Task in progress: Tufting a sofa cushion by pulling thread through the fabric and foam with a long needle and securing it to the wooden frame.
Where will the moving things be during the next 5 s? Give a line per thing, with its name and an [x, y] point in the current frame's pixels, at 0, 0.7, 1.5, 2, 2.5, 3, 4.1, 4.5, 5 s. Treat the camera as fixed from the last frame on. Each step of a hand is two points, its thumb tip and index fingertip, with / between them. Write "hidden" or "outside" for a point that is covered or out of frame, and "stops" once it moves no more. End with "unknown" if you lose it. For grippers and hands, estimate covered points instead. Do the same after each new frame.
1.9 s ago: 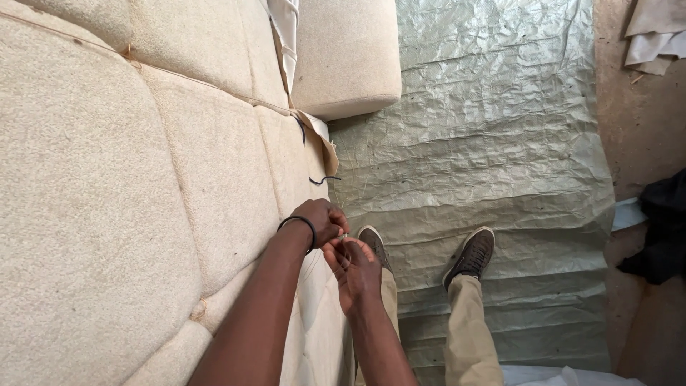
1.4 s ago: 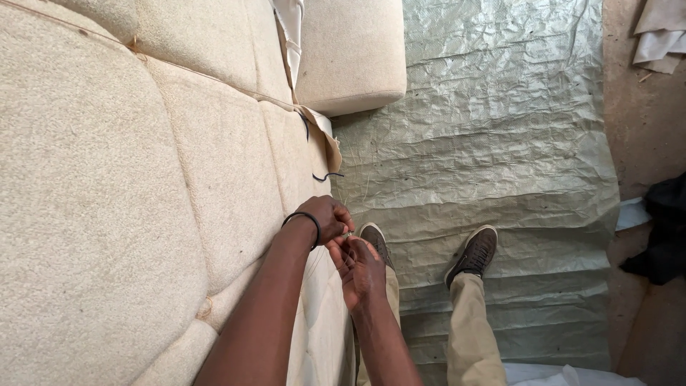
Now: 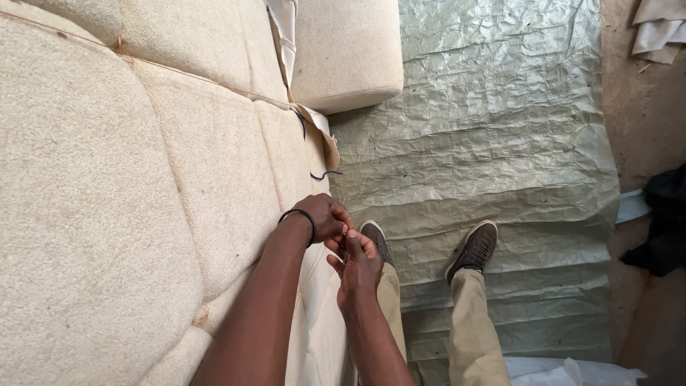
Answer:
tan tufting thread: [347, 232] [350, 225] [380, 252] [360, 230] [340, 269] [354, 296] outside outside outside
left hand: [345, 231]/[352, 231] [344, 216]/[347, 218] outside [363, 251]/[380, 240] [336, 275]/[348, 268] [310, 294]/[322, 295] outside outside unknown
right hand: [349, 231]/[347, 234] [356, 230]/[349, 233] [400, 275]/[406, 288] [361, 243]/[352, 237] [349, 308]/[348, 316] [441, 376]/[458, 375] unknown

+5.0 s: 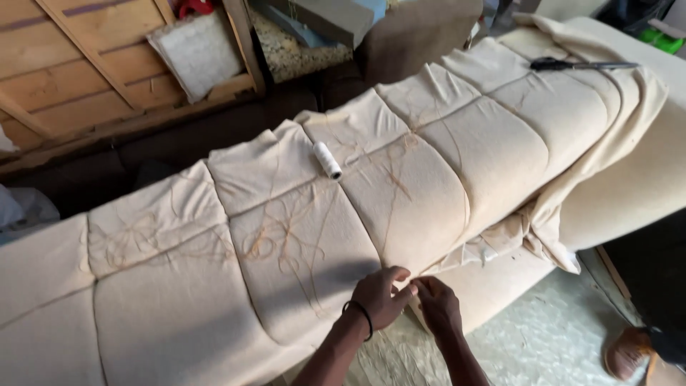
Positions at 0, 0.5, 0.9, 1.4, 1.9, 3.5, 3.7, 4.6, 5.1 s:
tan tufting thread: [317, 306] [306, 261] [306, 261] [306, 261] [306, 261] hidden hidden hidden hidden
left hand: [415, 287]/[408, 275] [356, 304]/[362, 300] [344, 276]/[352, 271] [180, 229]/[198, 216] [182, 239]/[210, 227] [258, 166]/[265, 171] [280, 179]/[292, 187] [336, 237]/[341, 246] [314, 229]/[311, 232]
right hand: [415, 283]/[411, 285] [408, 280]/[406, 281] [372, 267]/[383, 253] [182, 231]/[214, 224] [190, 235]/[209, 219] unknown

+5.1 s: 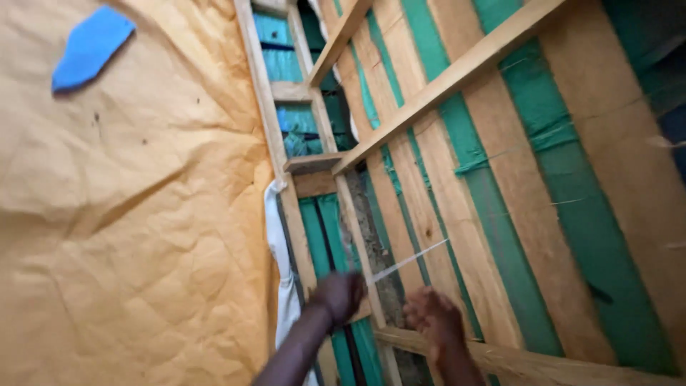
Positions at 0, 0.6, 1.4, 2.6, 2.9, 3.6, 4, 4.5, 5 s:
long metal upholstery needle: [405, 262] [338, 307] [339, 324] [366, 340] [383, 347] [599, 360] hidden outside outside
left hand: [360, 285]/[360, 292] [286, 340]/[265, 371] [289, 369]/outside outside outside outside unknown
right hand: [419, 291]/[414, 293] [376, 286]/[371, 281] [411, 265]/[401, 272] [395, 371]/[394, 323] outside/[343, 374] [581, 351]/[549, 291] unknown

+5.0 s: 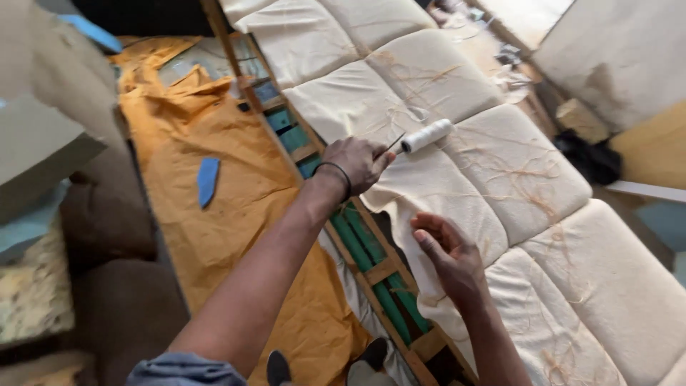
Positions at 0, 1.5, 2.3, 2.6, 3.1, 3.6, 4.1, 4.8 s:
long metal upholstery needle: [388, 148] [581, 151] [520, 206] [501, 204] [494, 214] [488, 202] [460, 198] [464, 200]
left hand: [390, 157]/[386, 163] [541, 107]/[525, 111] [443, 168]/[437, 168] [420, 186]/[415, 186] [418, 207]/[416, 203] [426, 182]/[420, 185] [420, 199]/[412, 200] [435, 185]/[426, 193]
right hand: [412, 235]/[414, 216] [568, 138]/[562, 138] [505, 192]/[498, 192] [492, 195]/[487, 195] [481, 202]/[475, 204] [473, 192]/[469, 195] [448, 186]/[442, 189] [454, 194]/[445, 196]

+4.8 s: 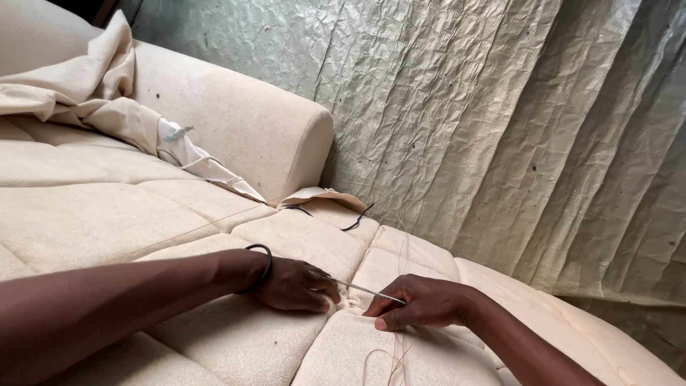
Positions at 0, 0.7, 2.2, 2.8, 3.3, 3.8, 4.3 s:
long metal upholstery needle: [413, 306] [423, 296] [444, 208] [411, 211] [398, 221] [479, 229] [452, 225]
left hand: [332, 308]/[338, 306] [329, 319]/[314, 313] [359, 365]/[308, 337] [354, 343]/[308, 322] [330, 298]/[335, 297] [336, 308]/[329, 307] [329, 330]/[321, 309]
right hand: [376, 327]/[364, 330] [384, 282]/[369, 301] [377, 265]/[399, 264] [356, 272]/[375, 269] [353, 268]/[366, 266] [402, 254]/[409, 258] [384, 268]/[396, 268]

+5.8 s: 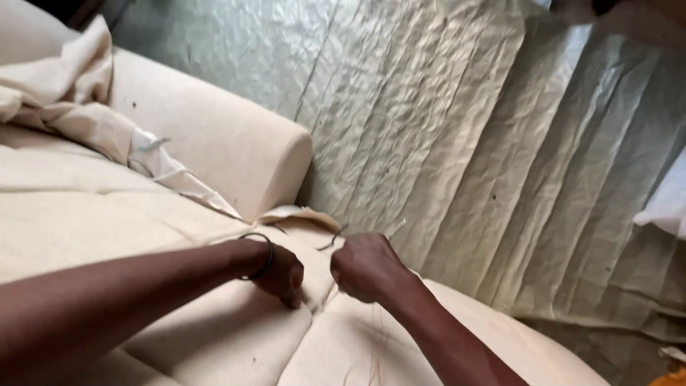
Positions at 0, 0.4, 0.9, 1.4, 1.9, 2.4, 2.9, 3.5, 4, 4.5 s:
long metal upholstery needle: [361, 266] [379, 256] [377, 263] [337, 230] [349, 251] [356, 241] [365, 255] [346, 262] hidden hidden
left hand: [291, 298]/[293, 277] [303, 310]/[300, 283] [298, 305]/[295, 285] [298, 311]/[292, 293] [301, 294]/[292, 280] [297, 291]/[287, 279] [294, 299]/[299, 279] [292, 271]/[298, 254] [297, 270]/[305, 259] [315, 271]/[317, 262]
right hand: [343, 273]/[345, 268] [362, 275]/[362, 265] [369, 263]/[372, 259] [325, 228]/[329, 239] [333, 257]/[340, 255] [361, 241]/[363, 231] [357, 266]/[364, 263] [319, 268]/[338, 277] [321, 290]/[324, 292] [315, 292]/[313, 293]

